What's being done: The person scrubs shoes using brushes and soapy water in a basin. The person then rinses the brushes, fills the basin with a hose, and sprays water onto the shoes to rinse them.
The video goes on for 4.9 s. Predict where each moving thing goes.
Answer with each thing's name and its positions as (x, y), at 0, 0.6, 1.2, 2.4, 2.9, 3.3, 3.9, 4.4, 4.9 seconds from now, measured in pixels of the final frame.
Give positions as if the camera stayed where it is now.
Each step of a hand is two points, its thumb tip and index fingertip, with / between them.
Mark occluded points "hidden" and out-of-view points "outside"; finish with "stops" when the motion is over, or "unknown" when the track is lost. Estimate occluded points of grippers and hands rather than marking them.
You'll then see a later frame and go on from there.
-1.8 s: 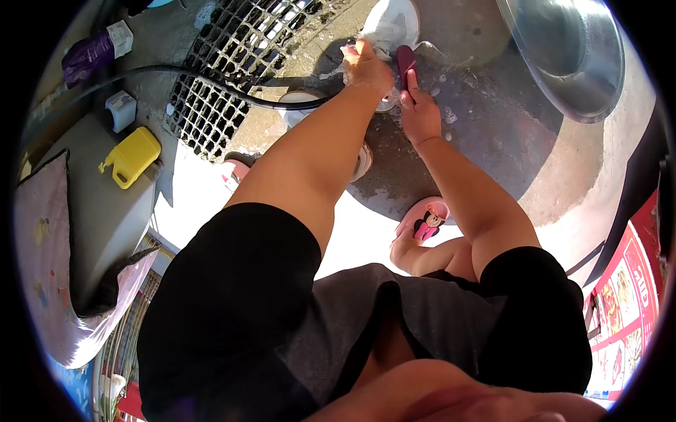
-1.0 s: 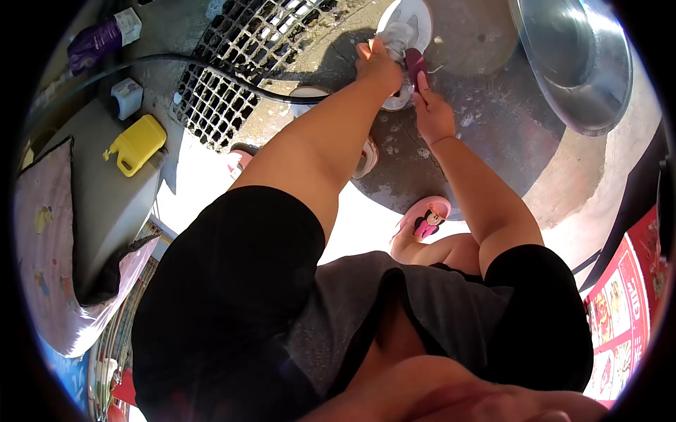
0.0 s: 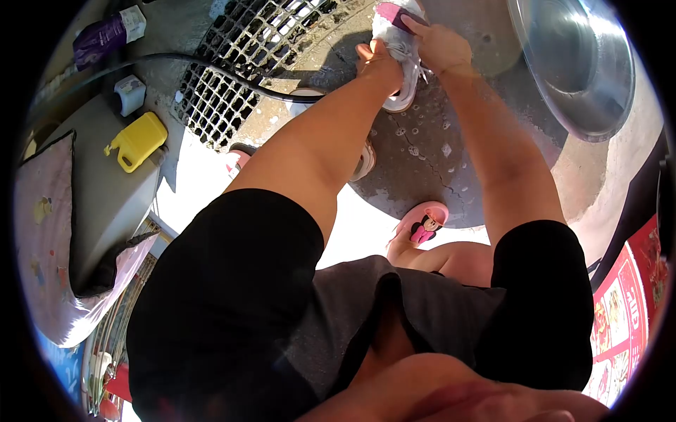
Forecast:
maroon scrub brush: (404, 20) (417, 52) (421, 91) (345, 82) (385, 71) (415, 64) (440, 52) (346, 116) (333, 93)
white sneaker: (400, 52) (399, 54) (402, 58) (394, 78) (394, 78) (395, 65) (432, 64) (451, 61) (451, 61)
white sneaker: (320, 118) (320, 118) (320, 118) (341, 107) (349, 87) (350, 84) (355, 89) (354, 85) (355, 81)
black water hose: (222, 72) (229, 76) (226, 75) (184, 149) (198, 112) (202, 107) (211, 105) (214, 105) (218, 118)
left hand: (394, 60)/(373, 52) (392, 65)/(386, 48) (396, 66)/(380, 42) (276, 126)/(272, 107) (326, 118)/(319, 102) (333, 109)/(336, 96) (337, 114)/(337, 108) (334, 120)/(330, 105) (343, 119)/(330, 107)
right hand: (417, 42)/(405, 25) (417, 73)/(417, 53) (423, 109)/(423, 86) (346, 103)/(350, 93) (378, 83)/(387, 73) (418, 40)/(422, 35) (449, 52)/(448, 48) (361, 120)/(362, 114) (345, 116)/(349, 107)

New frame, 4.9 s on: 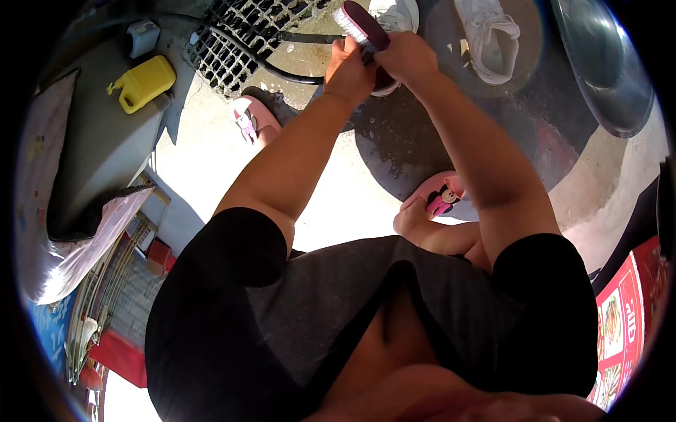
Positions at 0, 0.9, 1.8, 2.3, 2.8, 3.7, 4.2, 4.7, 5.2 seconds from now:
maroon scrub brush: (370, 33) (405, 72) outside outside outside outside outside (422, 45) (406, 66)
white sneaker: (392, 30) (391, 35) (387, 33) (385, 33) (384, 30) (386, 36) (389, 33) (377, 50) (362, 54)
black water hose: (239, 43) (254, 31) (245, 26) (242, 26) (233, 24) (239, 28) (238, 25) (256, 3) (263, 15)
left hand: (376, 62)/(363, 48) (391, 52)/(376, 36) (382, 45)/(372, 32) (381, 44)/(371, 32) (380, 43)/(370, 30) (383, 45)/(372, 31) (387, 46)/(380, 31) (344, 48)/(356, 26) (366, 44)/(334, 59)
right hand: (380, 56)/(384, 50) (397, 82)/(414, 60) (406, 9)/outside (404, 14)/outside (401, 21)/outside (395, 13)/outside outside (414, 59)/(430, 42) (408, 81)/(414, 56)

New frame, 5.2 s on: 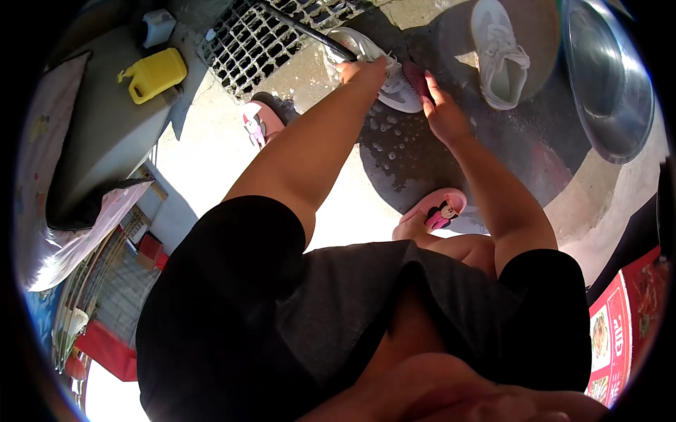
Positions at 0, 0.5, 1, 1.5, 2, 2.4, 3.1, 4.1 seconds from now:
maroon scrub brush: (420, 85) (374, 51) (373, 52) (370, 50) (377, 56) (367, 44) (396, 70) (387, 72)
left hand: (384, 60)/(351, 72) (375, 70)/(353, 71) (372, 73)/(357, 74) (373, 87)/(374, 86) (373, 80)/(371, 82) (375, 79)/(371, 82) (376, 79)/(364, 84) (373, 84)/(369, 88)
right hand: (422, 100)/(428, 76) (385, 66)/(387, 48) (383, 70)/(384, 50) (378, 66)/(380, 48) (386, 72)/(388, 50) (378, 63)/(382, 41) (392, 71)/(393, 55) (393, 86)/(394, 62)

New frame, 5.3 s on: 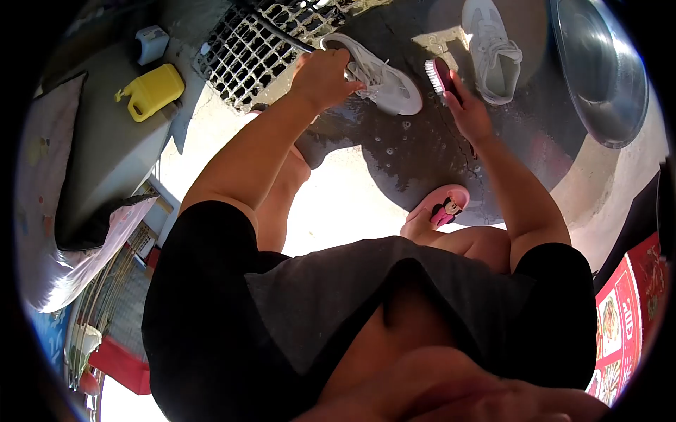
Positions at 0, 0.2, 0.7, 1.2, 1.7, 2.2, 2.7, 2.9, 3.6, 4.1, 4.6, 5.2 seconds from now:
maroon scrub brush: (446, 87) (448, 82) (421, 61) (393, 56) (393, 23) (389, 17) (371, 2) (395, 33) (382, 7) (389, 76) (445, 90) (430, 55)
white sneaker: (374, 76) (380, 80) (367, 39) (362, 29) (362, 25) (361, 25) (360, 29) stops
black water hose: (264, 23) (258, 19) (213, 70) (218, 69) (209, 73) (213, 54) (214, 62) (215, 60) (210, 54) (219, 59) (221, 54) (164, 127)
left hand: (361, 85)/(346, 64) (357, 74)/(378, 53) (366, 48)/(341, 47) (368, 35)/(343, 39) (372, 38)/(349, 38) (368, 37)/(348, 31) (374, 38)/(344, 32) (373, 39)/(341, 31) (372, 41)/(342, 31) (371, 41)/(343, 35) (366, 83)/(342, 65) (364, 194)/(363, 166)
right hand: (446, 93)/(453, 71) (448, 89)/(456, 69) (413, 70)/(431, 49) (385, 62)/(401, 40) (380, 32)/(390, 11) (378, 23)/(385, 5) (368, 10)/outside (382, 37)/(382, 15) (373, 11)/outside (384, 81)/(393, 56) (443, 104)/(445, 100) (439, 80)/(429, 63)

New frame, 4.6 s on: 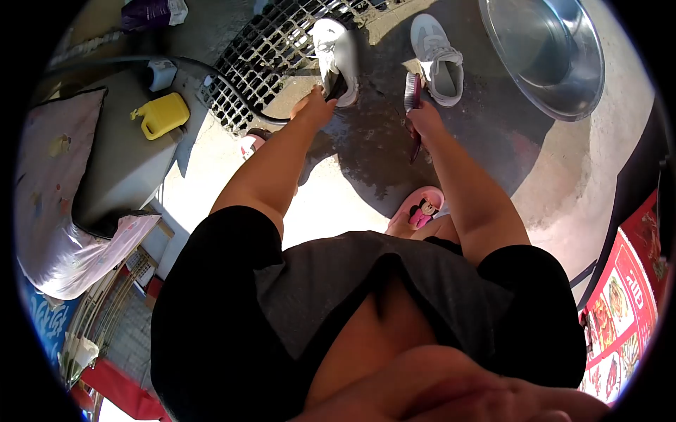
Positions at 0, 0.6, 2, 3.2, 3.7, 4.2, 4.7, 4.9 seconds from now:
maroon scrub brush: (413, 105) (393, 75) (203, 21) stops
black water hose: (225, 81) (195, 113) (168, 104) (244, 97) (220, 116) (207, 108) (208, 113) (219, 106)
left hand: (336, 101)/(318, 89) (322, 156)/(323, 141) (248, 112)/(253, 101) (375, 175)/(383, 148) (355, 166)/(370, 145) (354, 173)/(348, 162) (349, 180)/(356, 165) (349, 181)/(368, 160)
right hand: (401, 111)/(404, 107) (382, 85)/(375, 74) (277, 57)/(260, 75) (413, 136)/(397, 145) (406, 127)/(394, 132) (383, 133)/(377, 136) (388, 135)/(380, 139) (400, 137)/(390, 142)

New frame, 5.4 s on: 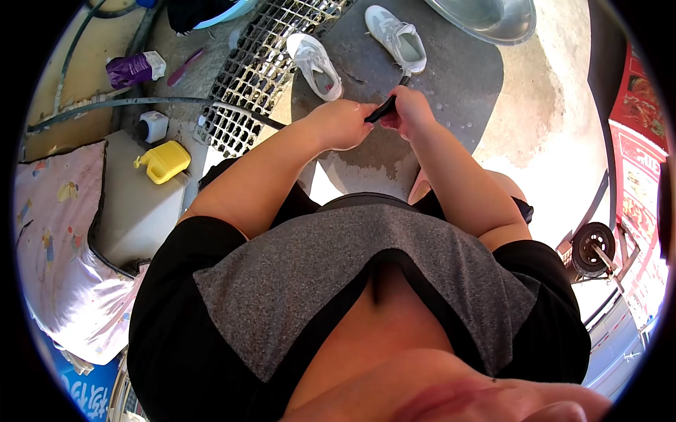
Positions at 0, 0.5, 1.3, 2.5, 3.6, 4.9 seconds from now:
black water hose: (233, 108) (224, 109) (215, 131) (219, 124) (224, 114) (226, 150)
left hand: (368, 127)/(377, 112) (353, 147)/(349, 140) (315, 76)/(322, 74) (305, 69)/(310, 62) (303, 63)/(299, 69) (299, 142)/(300, 136)
right hand: (392, 91)/(388, 97) (367, 103)/(365, 112) (324, 138)/(331, 141) (325, 135)/(334, 133) (334, 116)/(342, 116) (387, 31)/(388, 32)

